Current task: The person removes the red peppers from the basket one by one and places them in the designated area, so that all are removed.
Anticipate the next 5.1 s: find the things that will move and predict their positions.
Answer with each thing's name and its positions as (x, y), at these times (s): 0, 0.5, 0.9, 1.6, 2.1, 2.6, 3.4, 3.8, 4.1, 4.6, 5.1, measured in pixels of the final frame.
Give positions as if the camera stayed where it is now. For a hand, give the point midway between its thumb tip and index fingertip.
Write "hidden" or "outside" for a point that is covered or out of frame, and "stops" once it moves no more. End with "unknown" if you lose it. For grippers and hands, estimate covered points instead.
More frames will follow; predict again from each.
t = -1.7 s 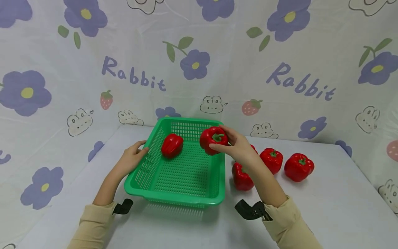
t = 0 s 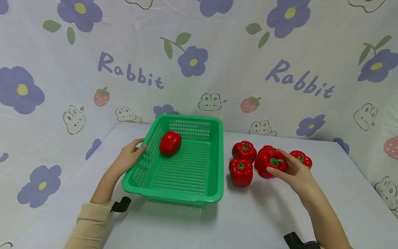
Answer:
red bell pepper: (271, 163) (272, 176) (271, 181) stops
right hand: (270, 154) (271, 164) (270, 170) (272, 165) (262, 150) (239, 139) (210, 125) (200, 123) (195, 125) unknown

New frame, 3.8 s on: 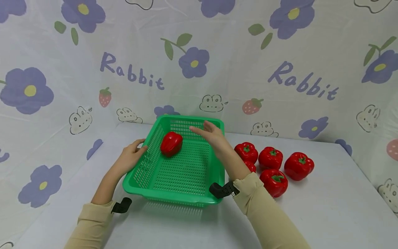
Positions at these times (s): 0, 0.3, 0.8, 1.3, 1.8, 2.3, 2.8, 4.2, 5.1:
red bell pepper: (171, 144) (171, 144) (171, 144) (171, 144) (171, 144) (171, 144) (171, 144) (166, 146) (170, 132)

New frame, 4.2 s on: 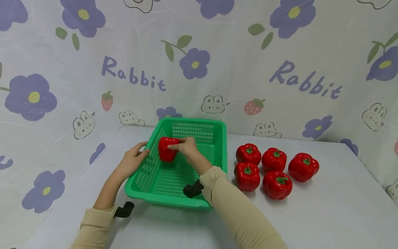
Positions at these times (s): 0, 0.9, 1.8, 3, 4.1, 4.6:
red bell pepper: (168, 149) (172, 134) (212, 139) (308, 169) (311, 192) (308, 192)
right hand: (180, 141) (184, 128) (221, 133) (311, 163) (316, 183) (312, 183)

